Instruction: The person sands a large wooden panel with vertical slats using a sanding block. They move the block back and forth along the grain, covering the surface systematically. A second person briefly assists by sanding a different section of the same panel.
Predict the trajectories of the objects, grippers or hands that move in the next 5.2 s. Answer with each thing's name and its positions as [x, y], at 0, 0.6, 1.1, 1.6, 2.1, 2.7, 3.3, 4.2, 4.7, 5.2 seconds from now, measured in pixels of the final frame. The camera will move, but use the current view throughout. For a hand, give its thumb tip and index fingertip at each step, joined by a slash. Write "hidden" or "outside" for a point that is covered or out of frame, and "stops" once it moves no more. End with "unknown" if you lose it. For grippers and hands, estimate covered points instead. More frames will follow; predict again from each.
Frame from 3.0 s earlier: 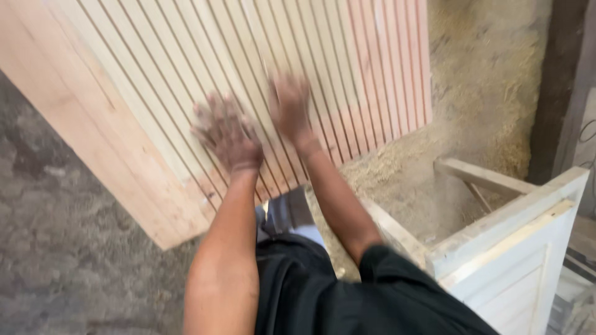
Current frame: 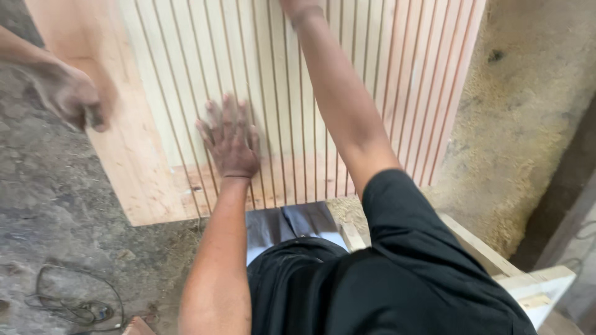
thin sanding block: hidden [295, 145] [288, 151] [288, 132] [309, 213] [310, 167] [311, 114] [309, 200] [306, 171] hidden
left hand: [252, 132]/[242, 102] [253, 127]/[244, 97] [263, 152]/[259, 125] [277, 182]/[278, 157] [280, 183]/[280, 161] [283, 180]/[281, 157] stops

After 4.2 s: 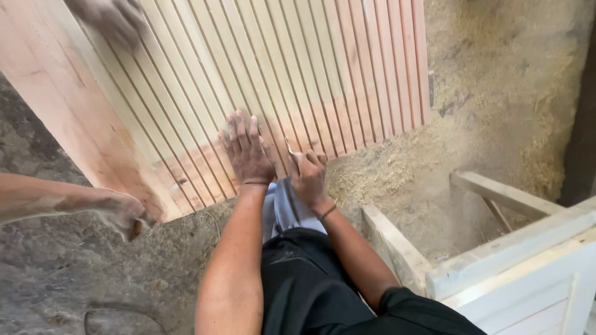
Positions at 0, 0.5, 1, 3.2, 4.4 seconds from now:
thin sanding block: [290, 152] [278, 122] hidden hidden [287, 157]
right hand: [289, 152]/[289, 147] [276, 124]/[277, 122] [248, 47]/[249, 38] unknown

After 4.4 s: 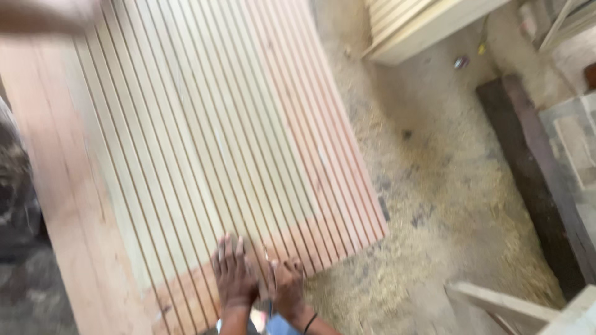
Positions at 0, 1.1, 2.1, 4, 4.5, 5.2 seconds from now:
thin sanding block: [267, 257] [263, 209] [239, 146] [243, 141] [264, 199] [266, 209]
left hand: [247, 254]/[239, 232] [241, 237]/[232, 216] [241, 239]/[234, 217] stops
right hand: [267, 260]/[264, 241] [263, 209]/[262, 204] [245, 156]/[243, 156] [245, 147]/[244, 150] [264, 206]/[264, 208] [263, 212]/[262, 209]

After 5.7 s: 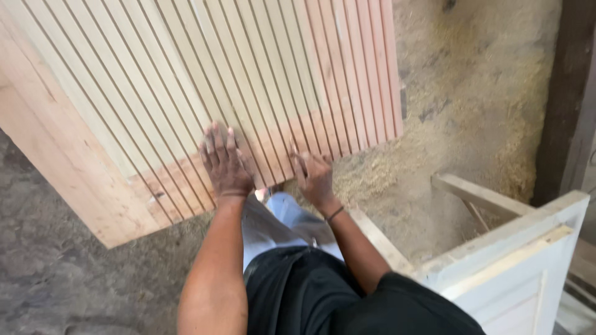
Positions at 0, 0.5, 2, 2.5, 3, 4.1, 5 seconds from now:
thin sanding block: [295, 152] [255, 43] hidden [288, 144] hidden outside [300, 142]
right hand: [297, 157]/[299, 158] [261, 58]/[259, 53] unknown

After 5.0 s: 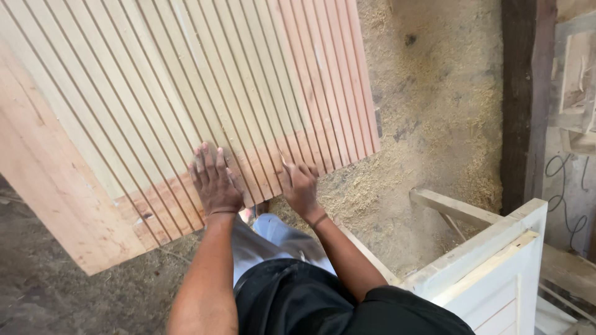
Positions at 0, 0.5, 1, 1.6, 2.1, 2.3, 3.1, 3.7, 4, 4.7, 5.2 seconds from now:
thin sanding block: [284, 162] [236, 23] [260, 92] [280, 151] [283, 156] [284, 158] [274, 111] [290, 142] [253, 37] outside [276, 107]
right hand: [285, 169]/[284, 165] [242, 40]/[232, 19] [262, 94]/[259, 87] [279, 160]/[280, 161] [236, 30]/[229, 19] [282, 164]/[285, 167] [278, 117]/[277, 121] [292, 146]/[290, 140] [250, 37]/[251, 38] outside [276, 115]/[275, 105]

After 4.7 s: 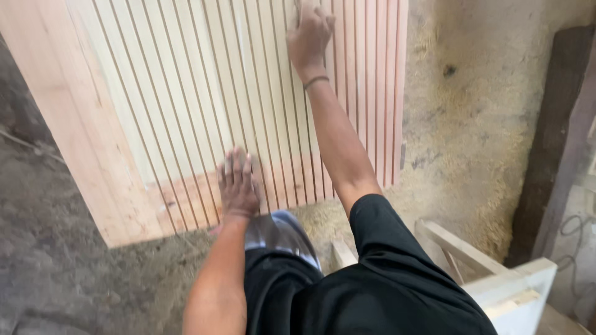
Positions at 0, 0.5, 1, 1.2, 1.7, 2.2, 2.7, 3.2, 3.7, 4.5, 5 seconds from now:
thin sanding block: [298, 7] [307, 127] [313, 135] [316, 139] [304, 98] [332, 214] [329, 180] [327, 175] [316, 72] [321, 147] [326, 191]
right hand: [295, 14]/[294, 12] [306, 134]/[307, 125] [297, 21]/[296, 9] [315, 142]/[317, 131] [306, 110]/[305, 98] [329, 214]/[331, 214] [329, 185]/[330, 186] [326, 178]/[326, 172] [315, 86]/[315, 82] [319, 146]/[320, 145] [323, 188]/[323, 189]

